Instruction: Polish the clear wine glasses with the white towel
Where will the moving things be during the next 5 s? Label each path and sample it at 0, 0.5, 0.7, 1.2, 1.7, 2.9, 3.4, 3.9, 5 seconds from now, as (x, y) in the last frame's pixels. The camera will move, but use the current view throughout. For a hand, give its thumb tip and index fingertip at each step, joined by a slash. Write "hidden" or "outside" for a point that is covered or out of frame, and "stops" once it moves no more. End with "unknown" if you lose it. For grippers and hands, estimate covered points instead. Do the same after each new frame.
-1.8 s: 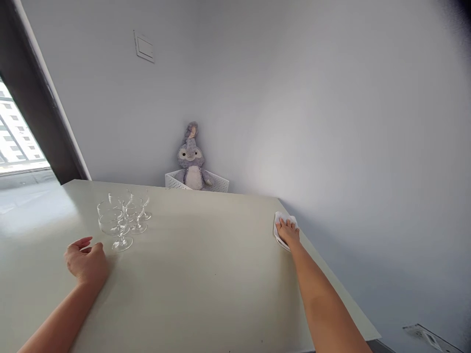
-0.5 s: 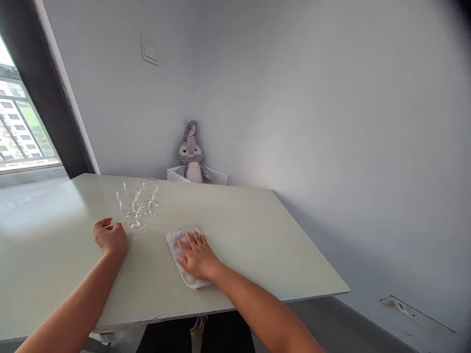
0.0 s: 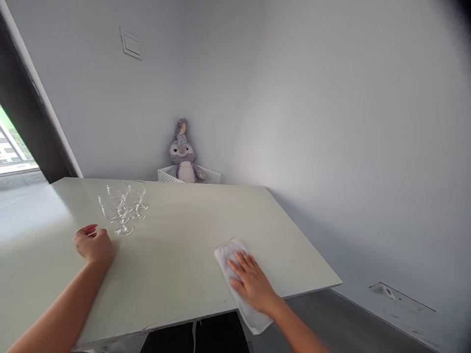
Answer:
white towel: (240, 282) (266, 230) (254, 215) (207, 202) (176, 215) hidden hidden (187, 236) hidden
clear wine glass: (121, 217) (121, 217) (121, 217) (121, 217) (121, 217) (154, 212) (175, 213) (178, 217) hidden
right hand: (233, 281)/(229, 260) (259, 226)/(259, 219) (248, 211)/(251, 206) (200, 200)/(204, 195) (165, 217)/(168, 208) unknown

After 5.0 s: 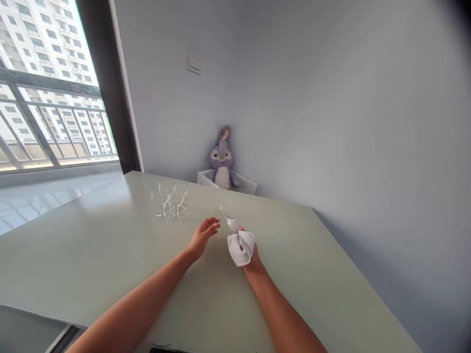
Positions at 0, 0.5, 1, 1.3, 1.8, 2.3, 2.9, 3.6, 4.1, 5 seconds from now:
white towel: hidden (218, 253) (233, 251) (242, 263) (236, 262) (250, 240) (235, 250) (240, 237) (235, 243) (228, 254)
clear wine glass: hidden (213, 231) (225, 231) (220, 250) (226, 242) (227, 244) (224, 239) (230, 234) (234, 229) (219, 229)
left hand: (215, 224)/(217, 219) (213, 222)/(219, 227) (219, 234)/(224, 224) (223, 251)/(217, 262) (225, 247)/(225, 241) (224, 245)/(225, 251) (224, 246)/(220, 251) (226, 241)/(227, 227) (224, 244)/(226, 224) (225, 233)/(217, 222)

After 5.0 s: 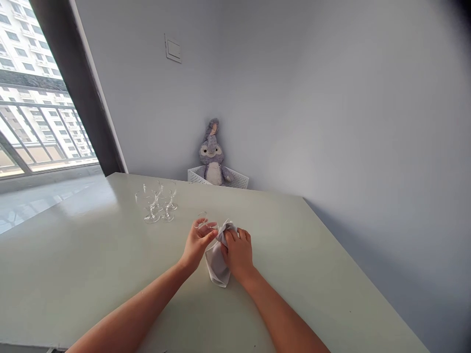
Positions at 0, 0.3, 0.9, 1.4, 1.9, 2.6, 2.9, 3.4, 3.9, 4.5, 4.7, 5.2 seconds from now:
white towel: (220, 255) (222, 269) (223, 251) (209, 277) (211, 279) (211, 279) (211, 279) (209, 277) (216, 269) (227, 239) (227, 243) (221, 246)
clear wine glass: (210, 229) (212, 230) (205, 226) (194, 220) (219, 237) (283, 206) stops
clear wine glass: (168, 206) (168, 206) (168, 206) (168, 206) (168, 206) (168, 206) (168, 206) (167, 207) (179, 215) (214, 226) (213, 228) (214, 230)
left hand: (217, 232)/(208, 221) (220, 241)/(214, 223) (211, 227)/(205, 220) (206, 225)/(192, 213) (228, 251)/(219, 222) (223, 251)/(223, 228) (213, 233)/(210, 222) (175, 211)/(159, 207) (186, 213)/(179, 210) (212, 233)/(210, 224) stops
right hand: (226, 243)/(223, 235) (221, 246)/(222, 246) (227, 237)/(229, 227) (217, 247)/(220, 253) (226, 239)/(223, 238) (277, 212)/(277, 214) (280, 217)/(283, 215) (218, 236)/(216, 236) (228, 234)/(235, 243) (245, 224)/(248, 225) (241, 229)/(244, 218) (222, 246)/(222, 233)

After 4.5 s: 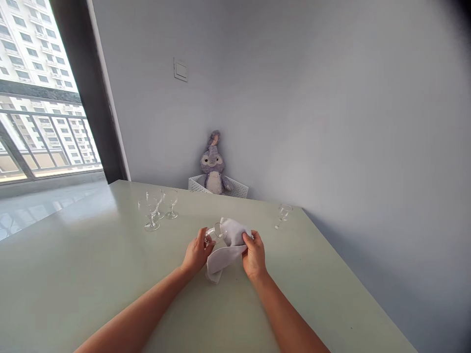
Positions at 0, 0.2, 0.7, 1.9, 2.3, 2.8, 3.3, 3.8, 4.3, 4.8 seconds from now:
white towel: (227, 247) (227, 250) (221, 253) (226, 265) (242, 260) (236, 245) (228, 263) (224, 282) (217, 258) (214, 271)
clear wine glass: (214, 234) (213, 236) (214, 239) (222, 245) (218, 252) (222, 249) (219, 238) (213, 242) (201, 232) (201, 230)
left hand: (212, 242)/(210, 233) (210, 241)/(209, 233) (210, 242)/(211, 234) (219, 252)/(221, 241) (220, 248)/(216, 261) (223, 259)/(222, 252) (217, 247)/(220, 231) (214, 238)/(218, 232) (199, 225)/(198, 224) (202, 232)/(194, 220)
right hand: (244, 233)/(247, 234) (240, 238)/(243, 227) (221, 255)/(221, 241) (227, 254)/(225, 246) (243, 251)/(235, 246) (229, 243)/(223, 241) (228, 241)/(217, 237) (213, 261)/(212, 262) (225, 241)/(218, 249) (228, 245)/(227, 241)

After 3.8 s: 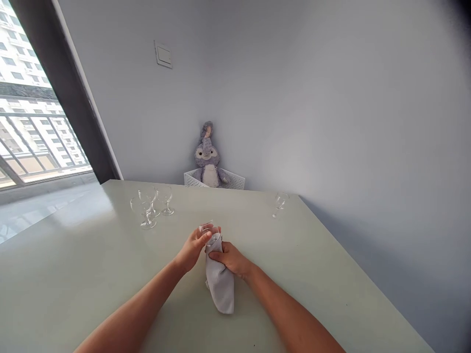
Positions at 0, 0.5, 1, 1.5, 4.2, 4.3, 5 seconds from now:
white towel: (219, 275) (212, 251) (207, 263) (209, 265) (250, 249) (248, 250) (230, 255)
clear wine glass: (210, 235) (196, 226) (195, 224) (246, 211) (270, 203) stops
clear wine glass: (168, 202) (168, 202) (168, 202) (168, 202) (218, 218) (225, 227) (225, 239)
left hand: (210, 230)/(214, 225) (194, 220)/(193, 218) (197, 226)/(189, 215) (222, 245)/(216, 226) (213, 225)/(213, 221) (217, 231)/(219, 225) (216, 239)/(222, 229)
right hand: (211, 253)/(210, 254) (221, 233)/(216, 241) (225, 237)/(225, 233) (241, 220)/(240, 219) (261, 223)/(249, 227) (261, 223)/(250, 226) (229, 244)/(224, 248)

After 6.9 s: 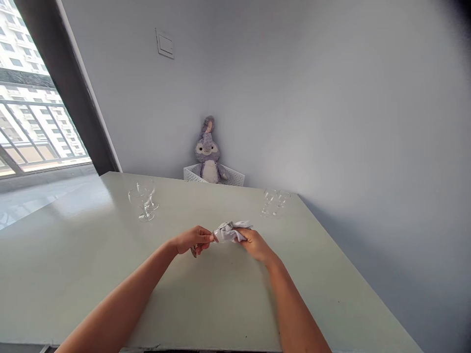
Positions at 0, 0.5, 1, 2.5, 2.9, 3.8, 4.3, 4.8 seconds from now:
white towel: (233, 231) (225, 228) (232, 219) (220, 236) (215, 251) (226, 264) stops
clear wine glass: (217, 235) (216, 234) (226, 230) (210, 228) (197, 217) (296, 214) (294, 204) (295, 205)
left hand: (215, 238)/(216, 246) (213, 240)/(210, 245) (221, 236)/(221, 221) (220, 233)/(208, 219) (208, 221)/(193, 210) (234, 275)/(242, 249) (232, 268)/(241, 252) (229, 251)/(234, 243)
right hand: (236, 239)/(233, 230) (220, 238)/(214, 227) (243, 222)/(232, 220) (227, 228)/(222, 230) (220, 236)/(218, 246) (283, 221)/(280, 222) (287, 213)/(287, 214) (287, 218)/(287, 217)

